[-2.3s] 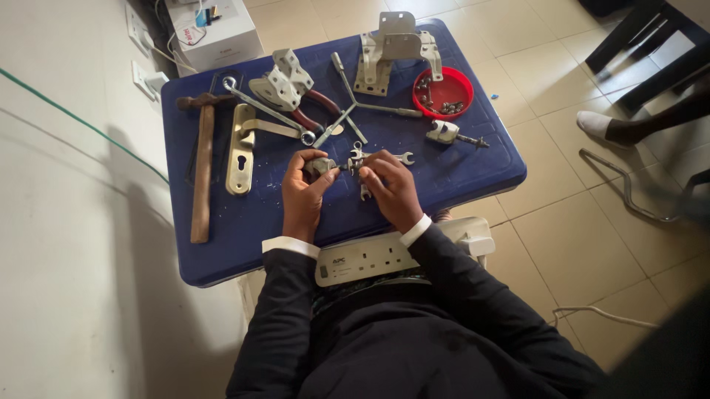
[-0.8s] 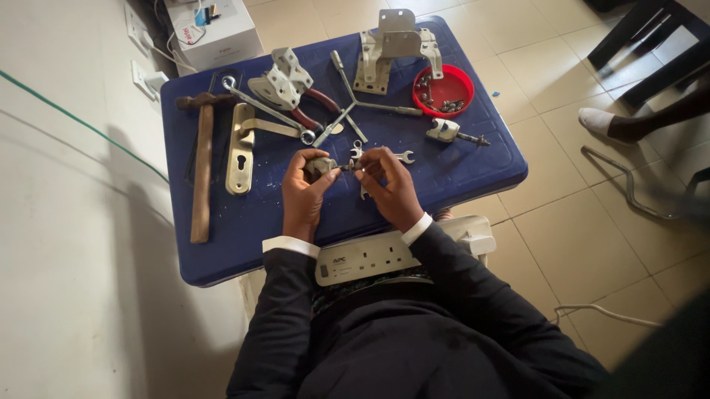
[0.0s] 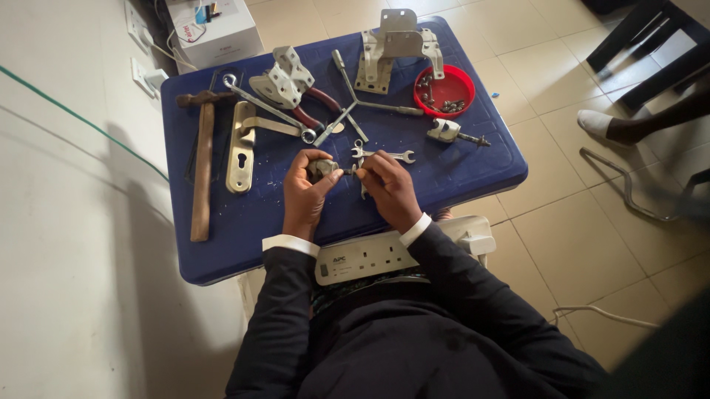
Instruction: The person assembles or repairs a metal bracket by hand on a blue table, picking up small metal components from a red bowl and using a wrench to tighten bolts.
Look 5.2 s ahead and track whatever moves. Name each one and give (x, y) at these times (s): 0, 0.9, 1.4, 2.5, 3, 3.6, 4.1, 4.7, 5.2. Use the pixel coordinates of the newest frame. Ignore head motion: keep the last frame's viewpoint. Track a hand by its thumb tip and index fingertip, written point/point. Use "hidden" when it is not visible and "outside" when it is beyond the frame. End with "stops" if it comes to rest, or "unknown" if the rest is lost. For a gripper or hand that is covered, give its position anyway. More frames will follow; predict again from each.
silver open-ended wrench: (386, 155) (386, 155) (386, 155) (386, 155) (386, 155) (386, 155) (386, 155) (374, 156) (368, 171)
left hand: (340, 172)/(330, 159) (346, 176)/(331, 163) (346, 175)/(332, 163) (352, 173)/(345, 167) (355, 175)/(347, 170) (351, 176)/(343, 170) (343, 169)/(334, 164) stops
right hand: (357, 173)/(364, 173) (358, 168)/(365, 173) (358, 175)/(367, 180) (358, 175)/(364, 170) (358, 170)/(368, 179) (356, 177)/(363, 172) (406, 159)/(409, 143) (388, 161)/(388, 153) (369, 178)/(367, 171)

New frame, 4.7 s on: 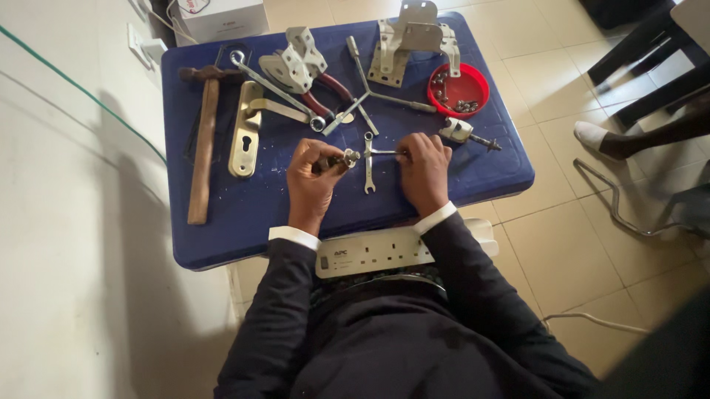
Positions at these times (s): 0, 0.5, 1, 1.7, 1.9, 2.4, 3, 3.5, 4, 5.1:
silver open-ended wrench: (388, 152) (383, 166) (371, 173) (380, 165) (381, 165) (378, 169) (369, 180) (382, 163) (375, 170) (377, 169)
right hand: (400, 158)/(401, 150) (382, 174)/(381, 166) (374, 185)/(370, 177) (378, 172)/(380, 164) (378, 172)/(379, 163) (373, 176)/(375, 171) (380, 177)/(370, 183) (387, 163)/(383, 166) (379, 172)/(377, 173) (377, 169)/(371, 175)

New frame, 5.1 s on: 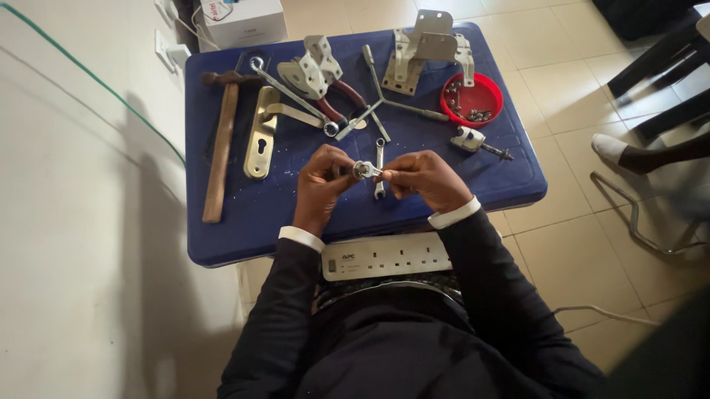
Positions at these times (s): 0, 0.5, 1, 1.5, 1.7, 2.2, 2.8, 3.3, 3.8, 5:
silver open-ended wrench: (385, 174) (376, 187) (392, 184) (387, 176) (386, 181) (377, 195) (391, 186) (374, 203) (392, 188) (392, 191)
right hand: (385, 175)/(379, 180) (377, 183)/(368, 196) (392, 179)/(379, 189) (385, 180)/(379, 178) (380, 182)/(374, 184) (384, 187)/(366, 194) (391, 188)/(388, 191) (376, 194)/(369, 206) (393, 184)/(380, 191) (387, 191)/(385, 197)

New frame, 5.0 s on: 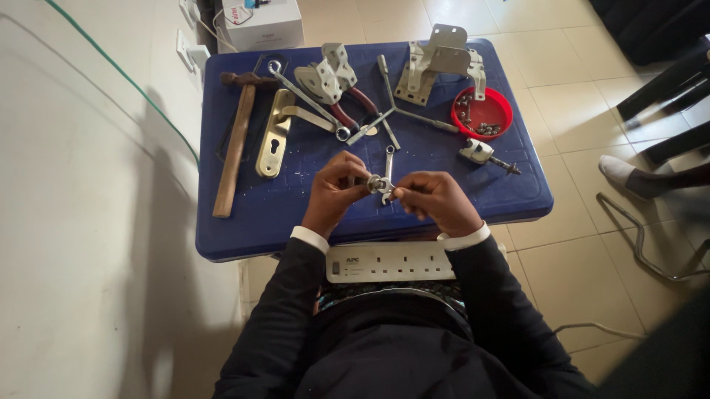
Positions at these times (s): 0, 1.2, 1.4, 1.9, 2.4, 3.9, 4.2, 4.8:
silver open-ended wrench: (402, 193) (405, 191) (404, 191) (380, 204) (406, 188) (400, 188) (422, 164) (406, 186)
left hand: (378, 188)/(370, 181) (377, 193)/(370, 184) (381, 197)/(374, 188) (373, 181)/(365, 175) (372, 182)/(364, 178) (370, 176)/(360, 173) (370, 177)/(361, 173) (376, 183)/(368, 178)
right hand: (397, 193)/(394, 199) (401, 194)/(397, 194) (399, 194)/(396, 195) (380, 196)/(363, 206) (406, 183)/(403, 186) (402, 183)/(391, 192) (431, 166)/(415, 162) (401, 191)/(397, 186)

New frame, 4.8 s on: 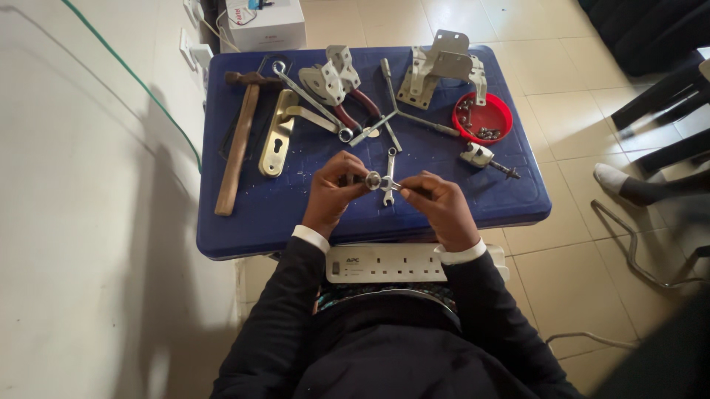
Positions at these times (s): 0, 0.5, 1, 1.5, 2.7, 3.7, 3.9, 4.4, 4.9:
silver open-ended wrench: (407, 188) (407, 190) (381, 203) (412, 174) (377, 196) (399, 178) stops
left hand: (377, 185)/(370, 179) (381, 191)/(373, 184) (373, 177)/(368, 173) (375, 183)/(366, 177) (366, 172)/(360, 168) (372, 182)/(363, 177) (373, 184)/(364, 178) stops
right hand: (403, 193)/(398, 189) (401, 196)/(396, 193) (377, 210)/(364, 215) (407, 182)/(403, 172) (372, 217)/(362, 201) (394, 188)/(382, 169) (393, 188)/(384, 171) (395, 189)/(386, 172) (401, 194)/(391, 178)

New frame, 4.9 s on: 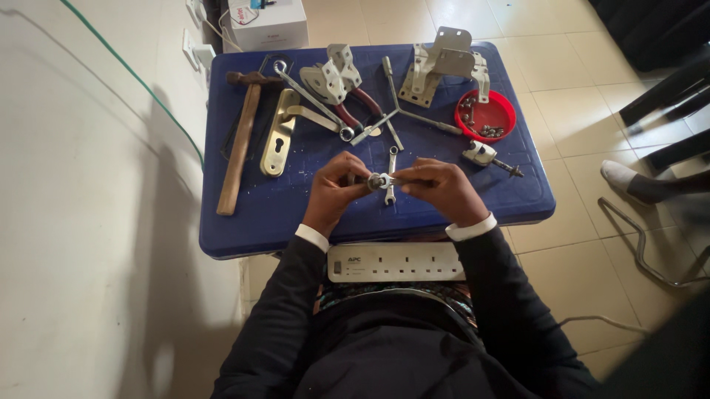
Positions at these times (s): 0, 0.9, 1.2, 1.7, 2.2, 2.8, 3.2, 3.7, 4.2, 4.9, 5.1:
metal clamp with bolt and nut: (363, 181) (366, 182) (362, 176) (350, 169) (357, 174) (355, 169) (350, 170) (355, 172) (357, 174) (351, 168) (342, 165)
silver open-ended wrench: (405, 181) (408, 181) (404, 183) (400, 185) (398, 181) (371, 196) (404, 184) (399, 176) (399, 176) (378, 189) (404, 180)
left hand: (379, 186)/(370, 181) (381, 188)/(373, 183) (378, 180)/(370, 176) (365, 170)/(358, 166) (374, 180)/(365, 173) (368, 170)/(362, 167) (364, 173)/(356, 169) (370, 176)/(362, 169) (373, 178)/(364, 172) (361, 165)/(357, 163) (356, 166)/(348, 164)
right hand: (404, 193)/(395, 177) (405, 193)/(394, 177) (396, 191)/(388, 176) (401, 187)/(385, 187) (401, 184)/(391, 181) (376, 192)/(368, 198) (395, 183)/(384, 181) (396, 180)/(389, 176) (395, 181)/(388, 179) (372, 194)/(360, 197) (401, 178)/(383, 186)

